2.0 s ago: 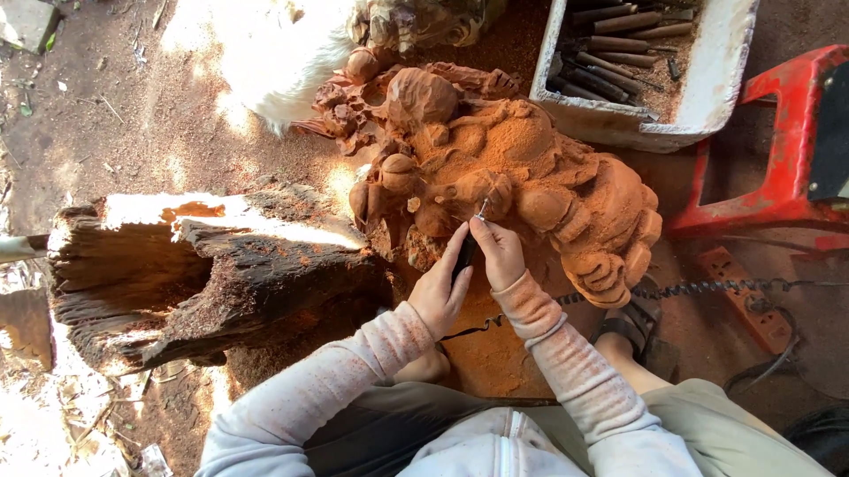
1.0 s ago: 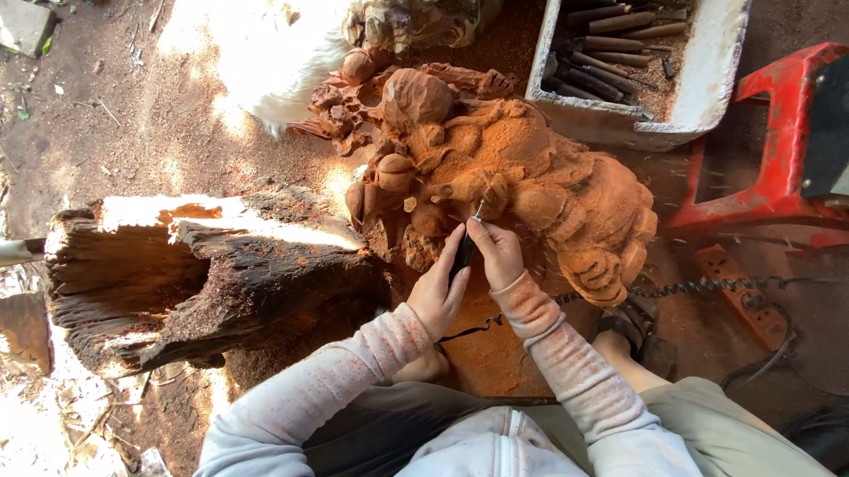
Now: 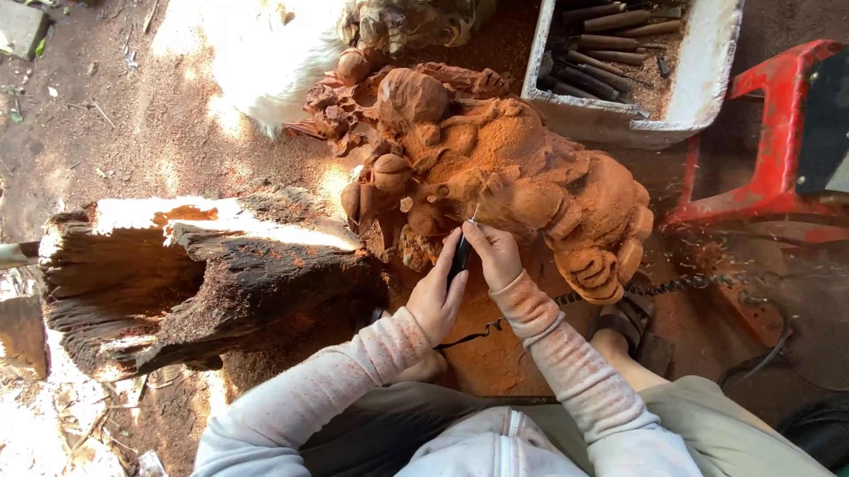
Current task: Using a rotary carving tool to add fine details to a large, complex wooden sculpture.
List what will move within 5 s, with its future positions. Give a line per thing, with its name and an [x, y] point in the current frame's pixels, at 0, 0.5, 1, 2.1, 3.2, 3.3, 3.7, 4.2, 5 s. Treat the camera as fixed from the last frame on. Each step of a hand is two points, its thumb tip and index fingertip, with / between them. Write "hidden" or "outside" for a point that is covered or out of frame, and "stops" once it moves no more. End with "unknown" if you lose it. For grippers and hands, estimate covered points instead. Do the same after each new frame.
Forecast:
black rotary carving tool: [460, 257] [460, 258] [463, 262] [531, 294] [499, 278] [496, 277] [494, 275] [491, 278] [460, 286]
left hand: [465, 270]/[459, 224] [466, 271]/[460, 224] [467, 277]/[461, 231] [526, 292]/[503, 261] [477, 265]/[474, 241] [478, 266]/[477, 246] [477, 266]/[475, 242] [472, 268]/[468, 243] [455, 283]/[447, 254]
right hand: [460, 222]/[454, 245] [460, 221]/[454, 247] [459, 223]/[452, 246] [508, 260]/[525, 274] [473, 237]/[493, 260] [470, 238]/[488, 260] [470, 237]/[488, 258] [469, 240]/[484, 257] [448, 253]/[462, 260]

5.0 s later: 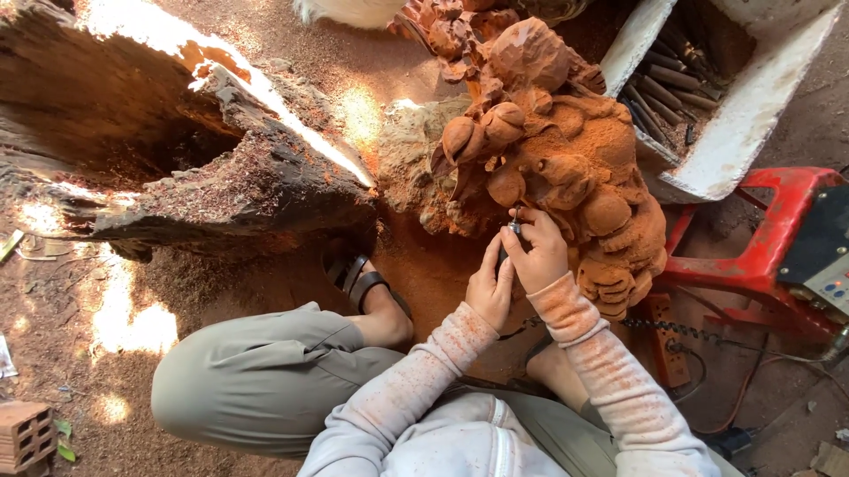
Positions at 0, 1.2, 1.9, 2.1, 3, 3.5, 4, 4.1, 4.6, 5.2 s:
black rotary carving tool: [505, 262] [496, 253] [501, 253] [501, 253] [519, 270] [532, 276] [532, 272] [533, 270] [533, 267] [523, 284]
left hand: [511, 258]/[505, 227] [504, 255]/[497, 223] [507, 256]/[500, 225] [508, 254]/[500, 223] [529, 266]/[517, 225] [545, 278]/[513, 221] [545, 279]/[523, 226] [544, 275]/[528, 222] [544, 274]/[529, 222] [530, 281]/[519, 250]
right hand: [504, 226]/[509, 238] [496, 222]/[498, 230] [499, 221]/[501, 232] [500, 221]/[500, 231] [515, 222]/[510, 231] [517, 217]/[508, 224] [526, 217]/[517, 226] [529, 213]/[521, 227] [530, 210]/[523, 230] [516, 249]/[524, 271]

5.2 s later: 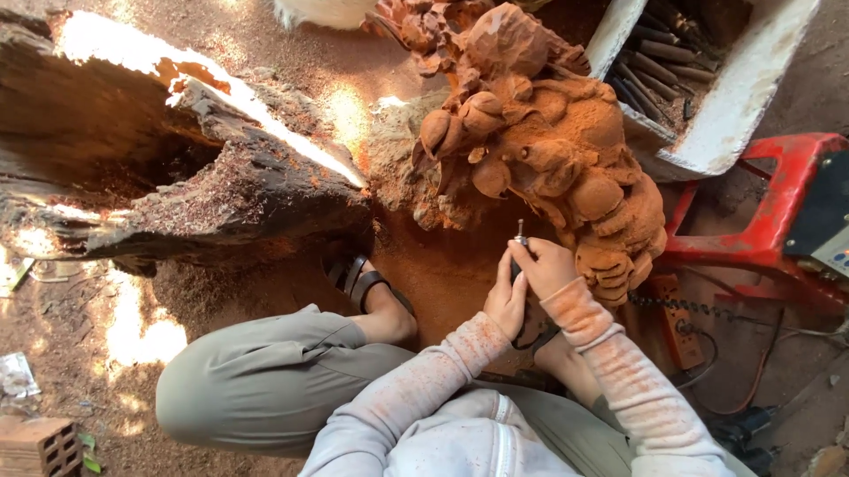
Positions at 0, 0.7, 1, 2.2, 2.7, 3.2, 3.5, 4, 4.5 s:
black rotary carving tool: [519, 276] [540, 273] [554, 275] stops
left hand: [525, 272]/[513, 241] [548, 276]/[542, 240] [562, 275]/[554, 237] [561, 271]/[548, 234] [561, 274]/[548, 236] stops
right hand: [510, 241]/[520, 262] [540, 233]/[537, 244] [553, 231]/[550, 241] stops

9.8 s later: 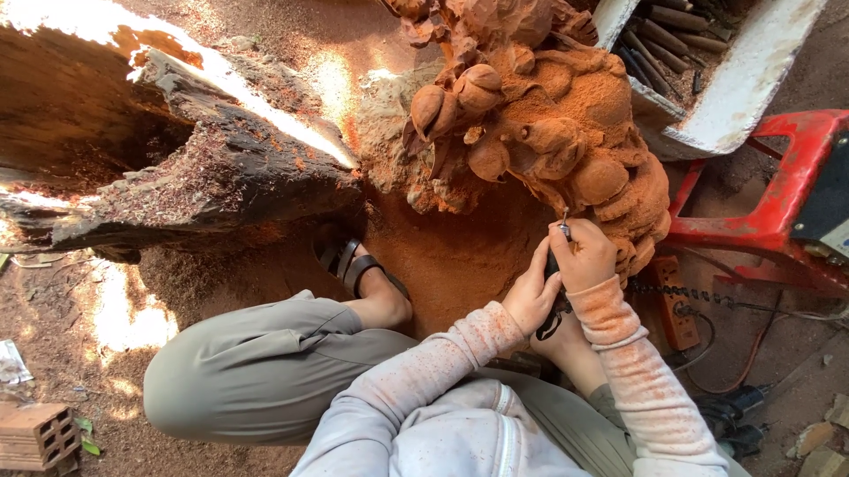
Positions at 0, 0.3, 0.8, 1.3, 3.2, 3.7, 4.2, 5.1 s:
black rotary carving tool: [553, 270] [555, 272] [554, 272] [552, 268] hidden hidden [496, 248] [592, 302]

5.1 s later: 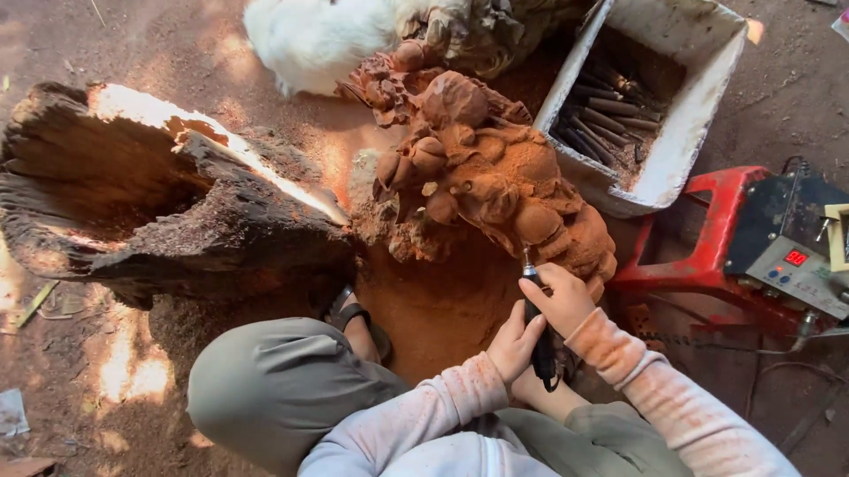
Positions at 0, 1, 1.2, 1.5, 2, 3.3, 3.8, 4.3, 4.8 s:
black rotary carving tool: [537, 318] [526, 302] [525, 303] [527, 304] [528, 308] stops
left hand: [544, 311]/[540, 310] [527, 295]/[526, 293] [525, 295]/[525, 294] [525, 297]/[526, 294] stops
right hand: [521, 278]/[527, 281] [502, 256]/[510, 265] [501, 258]/[510, 265] [504, 259]/[511, 265] [505, 264]/[514, 271] [507, 266]/[520, 287] stops

